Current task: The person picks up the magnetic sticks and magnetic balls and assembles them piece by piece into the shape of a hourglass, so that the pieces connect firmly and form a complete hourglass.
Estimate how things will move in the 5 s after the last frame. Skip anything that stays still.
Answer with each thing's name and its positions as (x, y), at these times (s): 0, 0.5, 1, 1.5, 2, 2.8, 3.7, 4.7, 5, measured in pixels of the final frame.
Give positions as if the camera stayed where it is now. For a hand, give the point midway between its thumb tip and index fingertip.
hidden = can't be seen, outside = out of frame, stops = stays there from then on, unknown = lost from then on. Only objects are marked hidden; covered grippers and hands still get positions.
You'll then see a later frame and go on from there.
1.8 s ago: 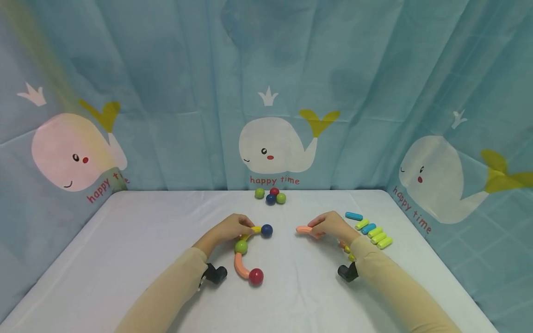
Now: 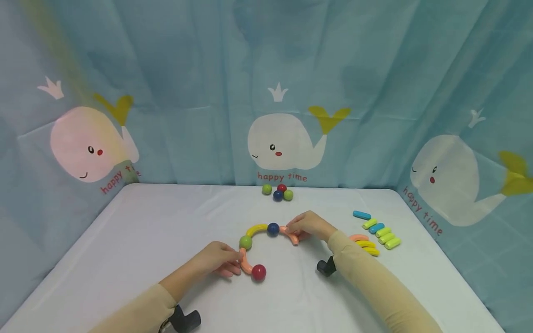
magnetic ball and curved stick assembly: (254, 249) (257, 248) (262, 243) (264, 241) (265, 240) (267, 238) stops
pink curved magnetic stick: (291, 234) (290, 235) (288, 237) (284, 240) (284, 242) (279, 248) (273, 253) stops
left hand: (235, 263) (240, 262) (241, 253) (245, 251) (244, 249) (243, 232) (244, 236) stops
right hand: (281, 232) (280, 233) (279, 235) (277, 237) (277, 238) (280, 233) (291, 244) (389, 234) (396, 239)

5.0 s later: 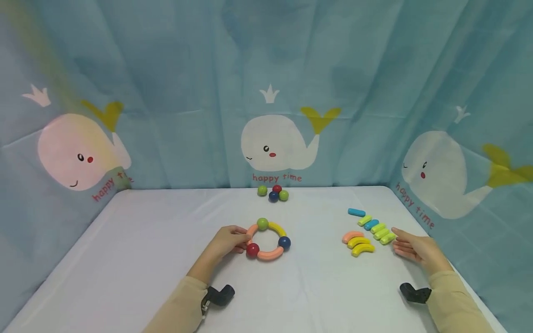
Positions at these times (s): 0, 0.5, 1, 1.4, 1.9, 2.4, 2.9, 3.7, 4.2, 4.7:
lime green straight magnetic stick: (388, 239) (387, 238) (387, 239) (383, 236) (315, 226) (271, 232) (258, 236) stops
right hand: (391, 235) (388, 236) (388, 238) (383, 235) (314, 225) (270, 231) (256, 236) (253, 238) (255, 239) (258, 234)

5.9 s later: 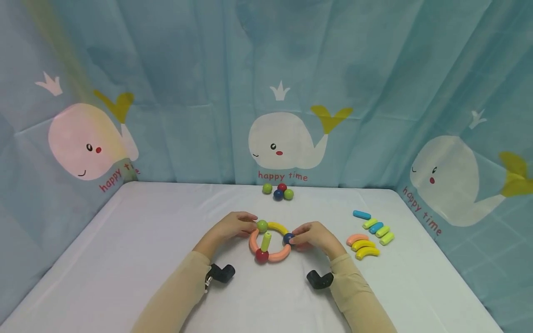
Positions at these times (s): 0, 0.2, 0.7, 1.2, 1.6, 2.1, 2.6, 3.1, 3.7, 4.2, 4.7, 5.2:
pink curved magnetic stick: (281, 255) (283, 253) (290, 248) (291, 243) (289, 236) (287, 237) (286, 237) (286, 237) (281, 233) (273, 229) stops
lime green straight magnetic stick: (266, 241) (268, 242) (276, 244) (281, 244) (284, 242) (283, 242) (283, 242) (284, 242) (282, 239) (279, 234) stops
lime green straight magnetic stick: (387, 239) (387, 239) (387, 239) (387, 239) (387, 239) (387, 239) (387, 239) (387, 239) (387, 240) (386, 241) (348, 236) (295, 248)
left hand: (251, 225) (251, 228) (254, 227) (249, 236) (253, 232) (250, 238) (256, 227) (266, 228) (261, 227) (252, 229) stops
right hand: (285, 240) (286, 237) (288, 244) (286, 243) (286, 243) (316, 217) (387, 225) (393, 238) (389, 238) (389, 238) (347, 234) (291, 244)

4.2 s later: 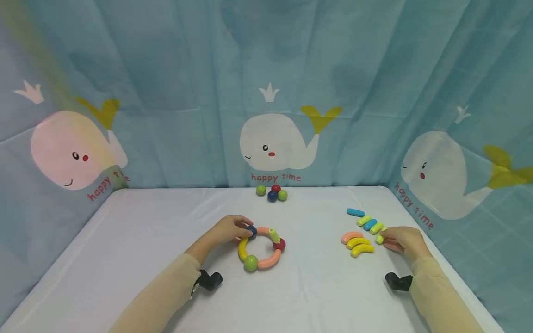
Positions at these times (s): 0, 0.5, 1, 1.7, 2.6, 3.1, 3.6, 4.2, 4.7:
lime green straight magnetic stick: (381, 238) (343, 234) (290, 249) (264, 249) (261, 251) (261, 251) (262, 251) (267, 254) (268, 255)
right hand: (383, 235) (342, 232) (287, 245) (260, 247) (278, 237) stops

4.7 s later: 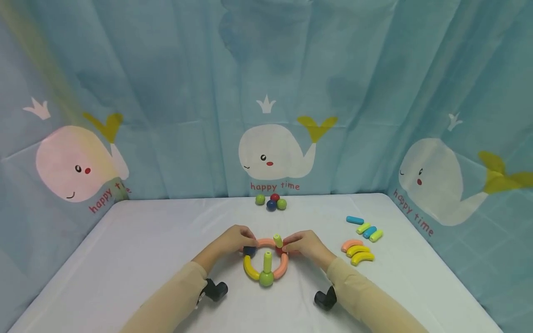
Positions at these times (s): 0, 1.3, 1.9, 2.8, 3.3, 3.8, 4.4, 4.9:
pink curved magnetic stick: (266, 242) (260, 246) (257, 246) (255, 245) (254, 243) (249, 243) (247, 246) (245, 249)
lime green straight magnetic stick: (278, 241) (276, 241) (272, 240) (270, 238) (267, 236) (264, 233) (261, 234) (259, 234)
lime green straight magnetic stick: (267, 263) (275, 264) (273, 263) (273, 261) (272, 257) (272, 254) stops
lime green straight magnetic stick: (376, 236) (376, 236) (376, 236) (376, 236) (375, 234) (375, 234) (376, 234) (347, 226)
right hand: (277, 249) (279, 245) (334, 216) (390, 231) (385, 234) (376, 234) (378, 231) (346, 225)

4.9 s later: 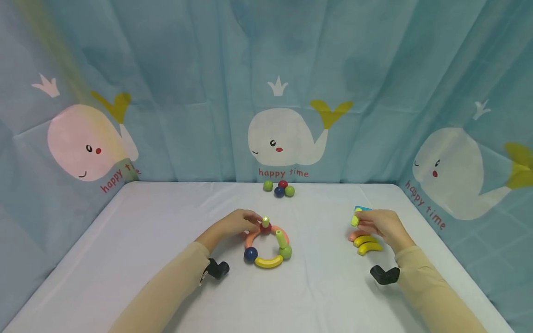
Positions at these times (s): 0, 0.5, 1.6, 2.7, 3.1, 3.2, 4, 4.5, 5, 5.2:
magnetic ball and curved stick assembly: (267, 246) (268, 247) (276, 239) stops
pink curved magnetic stick: (252, 236) (252, 237) (257, 240) (257, 241) (257, 241) (261, 246) stops
lime green straight magnetic stick: (281, 240) (282, 239) (290, 224) (288, 220) (288, 220) (287, 221) (290, 224) stops
lime green straight magnetic stick: (356, 217) (331, 224) (295, 234) (274, 239) stops
left hand: (255, 228) (256, 228) (259, 226) (259, 226) (258, 225) (254, 223) (264, 221) (264, 228) (268, 229) (268, 228)
right hand: (355, 216) (327, 222) (292, 229) (269, 237) (271, 236) (277, 232) (283, 224) (281, 223) stops

